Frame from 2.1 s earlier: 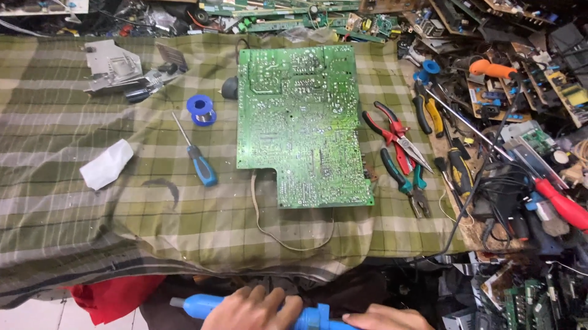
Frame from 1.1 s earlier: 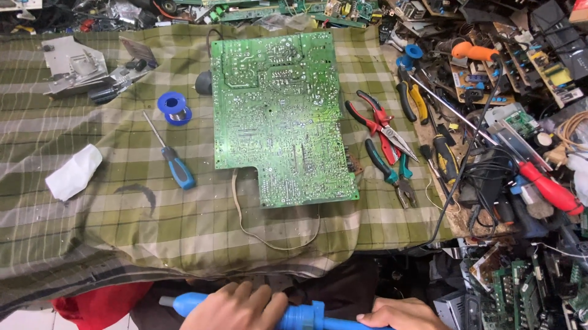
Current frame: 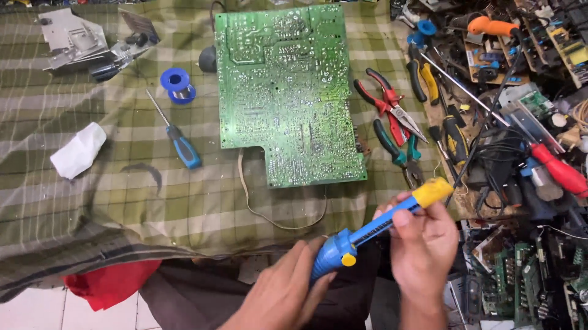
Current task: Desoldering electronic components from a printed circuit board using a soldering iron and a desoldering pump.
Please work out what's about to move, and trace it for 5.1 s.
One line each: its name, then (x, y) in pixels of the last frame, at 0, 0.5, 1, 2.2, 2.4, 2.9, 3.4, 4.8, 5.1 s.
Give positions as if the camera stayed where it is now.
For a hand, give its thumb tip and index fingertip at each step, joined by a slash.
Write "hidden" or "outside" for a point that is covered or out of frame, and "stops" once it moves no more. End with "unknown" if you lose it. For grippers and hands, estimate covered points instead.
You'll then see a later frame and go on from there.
blue desoldering pump with yellow cap: (333, 254) (334, 261) (341, 258) (344, 274) (335, 273) (332, 272) (327, 271) (317, 276) (320, 273)
left hand: (332, 278)/(325, 240) (337, 285)/(326, 252) (362, 316)/(338, 234) (364, 262)/(359, 255) (353, 263)/(350, 256) (354, 267)/(346, 252) (347, 271)/(337, 261) (331, 274)/(325, 269) (333, 272)/(329, 263)
right hand: (399, 214)/(404, 198) (373, 231)/(368, 223) (380, 232)/(380, 228) (389, 235)/(392, 234) (382, 229)/(380, 225) (372, 229)/(366, 223) (366, 233)/(358, 227) (355, 232)/(347, 222) (360, 232)/(364, 216)

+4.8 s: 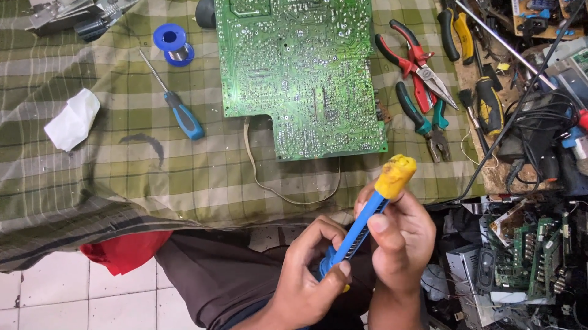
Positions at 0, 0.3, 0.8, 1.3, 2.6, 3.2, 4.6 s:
left hand: (346, 261)/(339, 256) (348, 260)/(344, 249) (354, 251)/(343, 243) (346, 261)/(337, 253) (345, 257)/(341, 251) (348, 263)/(343, 254) (354, 262)/(345, 252)
right hand: (376, 217)/(365, 204) (381, 216)/(385, 197) (358, 245)/(361, 239) (353, 262)/(358, 251) (366, 239)/(363, 223) (369, 230)/(361, 216) (373, 238)/(369, 225)

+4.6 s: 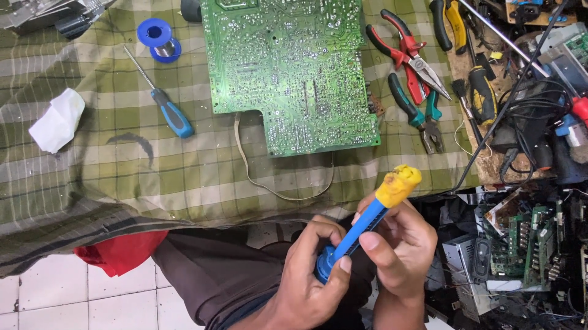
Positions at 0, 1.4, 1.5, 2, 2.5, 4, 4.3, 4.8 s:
blue desoldering pump with yellow cap: (328, 263) (324, 266) (325, 272) (327, 281) (322, 275) (320, 252) (315, 246) (320, 225)
left hand: (347, 259)/(338, 248) (341, 262)/(332, 250) (341, 272)/(334, 252) (334, 313)/(344, 254) (328, 302)/(333, 250) (302, 222)/(301, 197) (290, 217)/(279, 208) (340, 258)/(308, 199)
right hand: (366, 234)/(362, 220) (358, 226)/(350, 216) (357, 224)/(352, 216) (375, 226)/(364, 215) (372, 228)/(369, 214) (318, 236)/(309, 232) (308, 237)/(309, 234) (349, 219)/(347, 204)

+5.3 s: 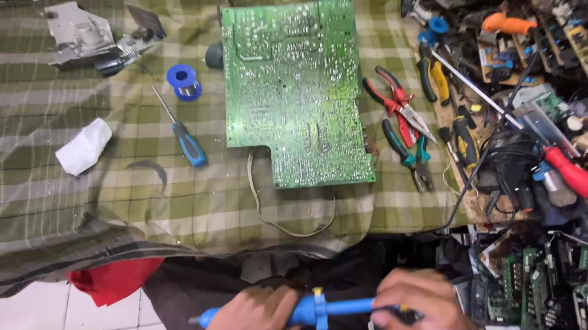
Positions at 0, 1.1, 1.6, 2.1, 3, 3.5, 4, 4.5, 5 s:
blue desoldering pump with yellow cap: (307, 310) outside outside (306, 327) hidden hidden (350, 325) (351, 309) (353, 284)
left hand: (308, 322)/(293, 303) (258, 311)/(251, 320) unknown
right hand: (371, 316)/(376, 306) outside outside (325, 329)/outside outside/(331, 327) outside outside/(352, 297) (390, 329)/(396, 309) (396, 292)/(403, 266)

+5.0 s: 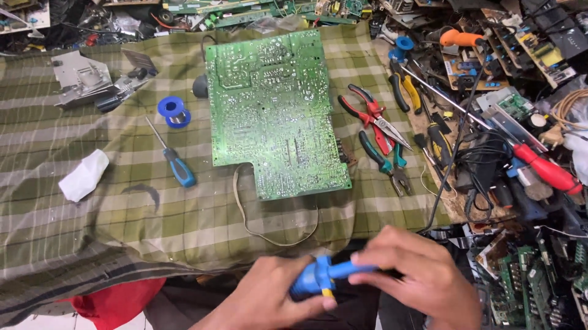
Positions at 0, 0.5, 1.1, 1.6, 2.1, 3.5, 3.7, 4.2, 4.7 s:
blue desoldering pump with yellow cap: (312, 277) (200, 189) (131, 147) stops
blue spool of solder wire: (174, 112) (174, 112) (174, 112) (179, 101) (310, 222) (306, 172) (308, 123) (297, 141) (299, 150)
left hand: (333, 304)/(321, 272) (210, 194)/(211, 200) (166, 126)/(123, 109) (177, 108)/(175, 91) (317, 225)/(305, 207) (323, 182)/(324, 143) (312, 149)/(324, 104) (303, 155)/(317, 120) (302, 164)/(316, 126)
right hand: (353, 282)/(356, 257) (390, 206)/(394, 188) (376, 202)/(374, 197) (381, 200)/(379, 196) (353, 245)/(361, 205) (413, 197)/(415, 200) (406, 195)/(411, 195) (420, 80)/(433, 74) (458, 37)/(466, 32)

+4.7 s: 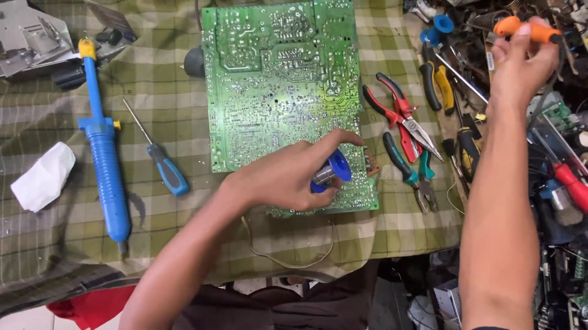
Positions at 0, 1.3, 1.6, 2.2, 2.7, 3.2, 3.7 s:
orange-handled soldering iron: (503, 27) (418, 286) (414, 281) (415, 279) (420, 287) (407, 282) (406, 281)
left hand: (335, 197)/(359, 149) (327, 197)/(353, 158) (328, 194)/(354, 156) stops
right hand: (532, 29)/(541, 23) (437, 313)/(440, 316) (433, 308)/(435, 311) (432, 305)/(437, 310) (436, 319)/(441, 322) (425, 311)/(427, 314) (422, 310)/(427, 314)

